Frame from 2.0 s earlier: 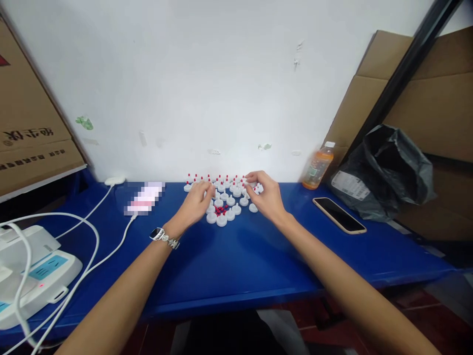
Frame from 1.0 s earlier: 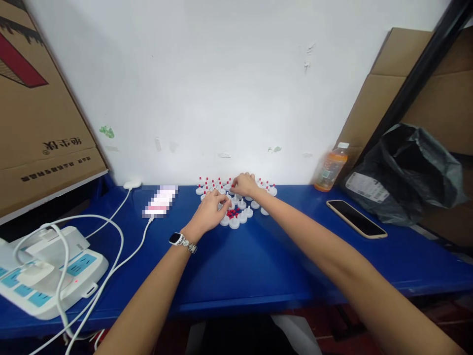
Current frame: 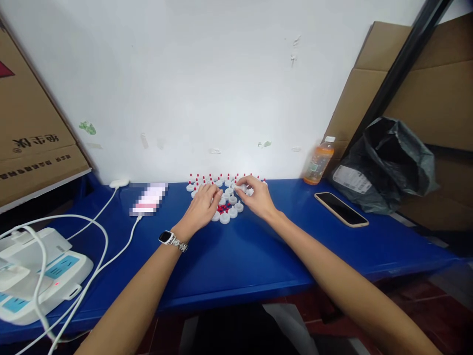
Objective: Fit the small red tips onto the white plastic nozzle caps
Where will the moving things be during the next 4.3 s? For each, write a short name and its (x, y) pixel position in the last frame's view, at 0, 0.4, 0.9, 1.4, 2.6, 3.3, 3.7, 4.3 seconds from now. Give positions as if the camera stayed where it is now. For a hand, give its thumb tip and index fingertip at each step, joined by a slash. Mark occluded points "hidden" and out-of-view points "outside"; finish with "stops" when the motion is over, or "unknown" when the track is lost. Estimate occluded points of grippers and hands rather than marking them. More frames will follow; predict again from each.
white plastic nozzle cap: hidden hidden (214, 189) (220, 185) (236, 198) (238, 192) hidden hidden
left hand: (223, 192)/(221, 199) (218, 195)/(220, 200) (209, 195)/(210, 202) (212, 191)/(211, 195) (234, 196)/(230, 206) (225, 199)/(224, 204) (226, 200)/(224, 205) (223, 198)/(222, 201)
right hand: (239, 189)/(237, 187) (228, 183)/(227, 183) (215, 184)/(218, 182) (220, 178)/(218, 177) (234, 199)/(232, 195) (239, 188)/(237, 189) (237, 193)/(235, 193) (229, 178)/(229, 179)

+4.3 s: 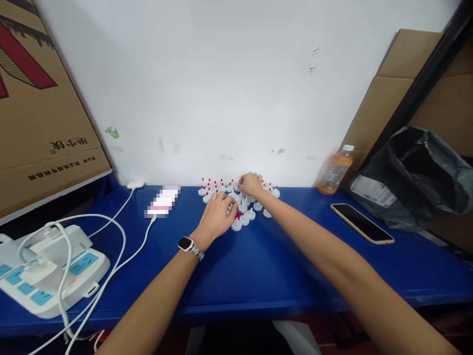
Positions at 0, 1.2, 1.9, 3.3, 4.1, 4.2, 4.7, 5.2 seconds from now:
white plastic nozzle cap: (239, 188) (243, 205) (243, 198) hidden hidden hidden hidden hidden
white plastic nozzle cap: hidden hidden hidden (236, 191) (243, 203) stops
left hand: (236, 205)/(236, 208) (239, 202)/(239, 207) (235, 191)/(235, 206) (230, 204)/(230, 210) (237, 202)/(234, 206) (239, 205)/(236, 210) (237, 191)/(238, 205) (242, 202)/(238, 211)
right hand: (241, 185)/(241, 186) (241, 207)/(238, 199) (242, 199)/(237, 198) (234, 186)/(235, 184) (241, 204)/(240, 200) (241, 209)/(238, 205) (243, 200)/(235, 203) (242, 207)/(241, 201)

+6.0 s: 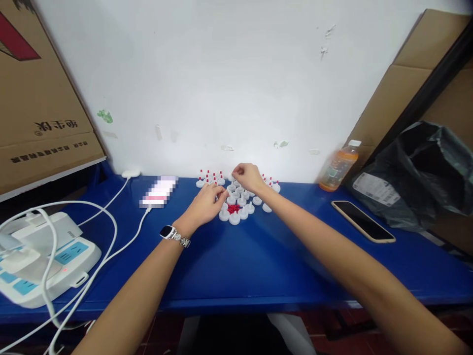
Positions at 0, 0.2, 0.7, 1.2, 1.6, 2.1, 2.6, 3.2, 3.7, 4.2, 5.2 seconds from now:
white plastic nozzle cap: hidden hidden (221, 184) (241, 187) (246, 192) (247, 193) hidden hidden hidden hidden hidden
white plastic nozzle cap: hidden hidden hidden hidden hidden hidden hidden hidden (215, 186) (240, 196) (251, 190)
small red tip: hidden hidden (220, 176) (235, 183) hidden hidden hidden hidden hidden hidden hidden
left hand: (228, 193)/(228, 200) (224, 198)/(223, 203) (222, 197)/(221, 202) (231, 191)/(229, 193) (232, 185)/(232, 196) (229, 190)/(233, 193) (209, 190)/(209, 197) (208, 191)/(208, 199) (207, 190)/(207, 197) (235, 194)/(233, 200) (237, 200)/(236, 202)
right hand: (235, 175)/(233, 175) (231, 174)/(229, 175) (220, 181)/(223, 178) (240, 186)/(239, 183) (249, 193)/(246, 190) (246, 188)/(244, 187) (223, 182)/(221, 183) (225, 185)/(223, 185) (216, 181)/(217, 181) (236, 199)/(234, 196) (247, 189)/(248, 187)

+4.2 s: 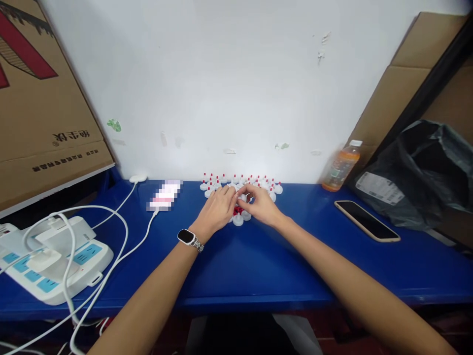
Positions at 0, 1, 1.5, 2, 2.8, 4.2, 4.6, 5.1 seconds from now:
white plastic nozzle cap: (243, 197) (253, 192) hidden hidden hidden hidden hidden hidden
white plastic nozzle cap: hidden hidden hidden (218, 186) (245, 198) hidden hidden hidden
white plastic nozzle cap: hidden hidden hidden hidden (211, 188) (211, 188) (210, 188) (229, 188)
left hand: (238, 196)/(237, 202) (241, 201)/(240, 203) (220, 203)/(220, 204) (215, 205)/(216, 207) (240, 198)/(239, 203) (210, 195)/(213, 201) (204, 204)/(207, 209) (223, 189)/(222, 194)
right hand: (240, 201)/(238, 198) (250, 190)/(251, 188) (223, 180)/(221, 182) (218, 183)/(219, 180) (242, 202)/(239, 196) (239, 187)/(240, 188) (211, 188)/(211, 185) (228, 187)/(227, 185)

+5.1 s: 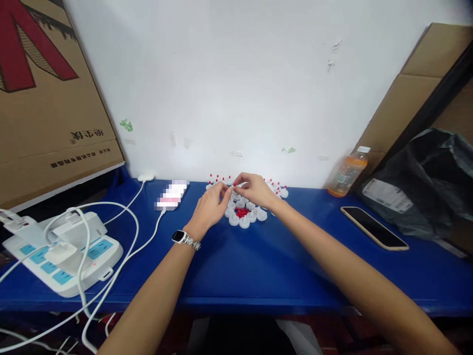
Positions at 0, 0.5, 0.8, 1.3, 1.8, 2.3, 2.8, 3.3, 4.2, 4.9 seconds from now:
white plastic nozzle cap: (237, 189) (254, 193) (257, 194) hidden hidden hidden hidden hidden hidden hidden
white plastic nozzle cap: (214, 195) (214, 195) (214, 195) (214, 195) (210, 190) (247, 199) (246, 194) (247, 191) (255, 193) (253, 195)
small red tip: hidden hidden hidden hidden (208, 185) hidden hidden hidden (250, 188) hidden
left hand: (231, 190)/(229, 195) (237, 184)/(238, 197) (243, 199)/(242, 202) (205, 196)/(207, 199) (208, 195)/(208, 200) (243, 196)/(241, 202) (242, 185)/(243, 198) (243, 187)/(239, 200) (251, 194)/(248, 199) (247, 183)/(246, 197)
right hand: (236, 188)/(234, 187) (256, 193)/(251, 193) (254, 193)/(254, 191) (221, 198)/(220, 200) (213, 188)/(213, 188) (245, 201)/(243, 198) (249, 192)/(242, 195) (247, 193)/(243, 194) (254, 195)/(250, 189) (252, 192)/(247, 195)

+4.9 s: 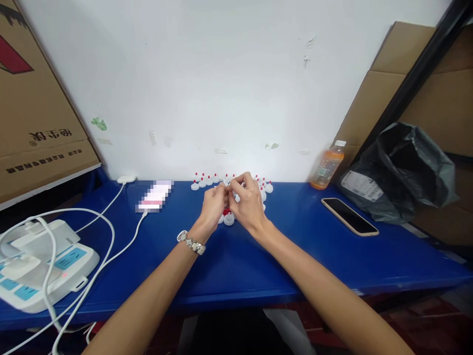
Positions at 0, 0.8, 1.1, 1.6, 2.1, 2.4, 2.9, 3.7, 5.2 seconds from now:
white plastic nozzle cap: (234, 193) (256, 187) (244, 192) hidden hidden hidden hidden hidden hidden
white plastic nozzle cap: hidden hidden hidden hidden hidden (201, 185) (213, 180) (242, 193) hidden
left hand: (228, 181)/(227, 195) (210, 179)/(205, 193) (231, 203)/(229, 205) (196, 191)/(200, 196) (193, 196)/(197, 202) (196, 194)/(199, 201) (200, 191)/(202, 196) (221, 190)/(218, 200) (211, 200)/(211, 202)
right hand: (233, 190)/(227, 193) (253, 187)/(249, 188) (240, 191)/(242, 189) (208, 189)/(205, 190) (201, 183)/(205, 180) (199, 183)/(201, 182) (211, 179)/(207, 177) (241, 192)/(240, 190) (209, 179)/(210, 178)

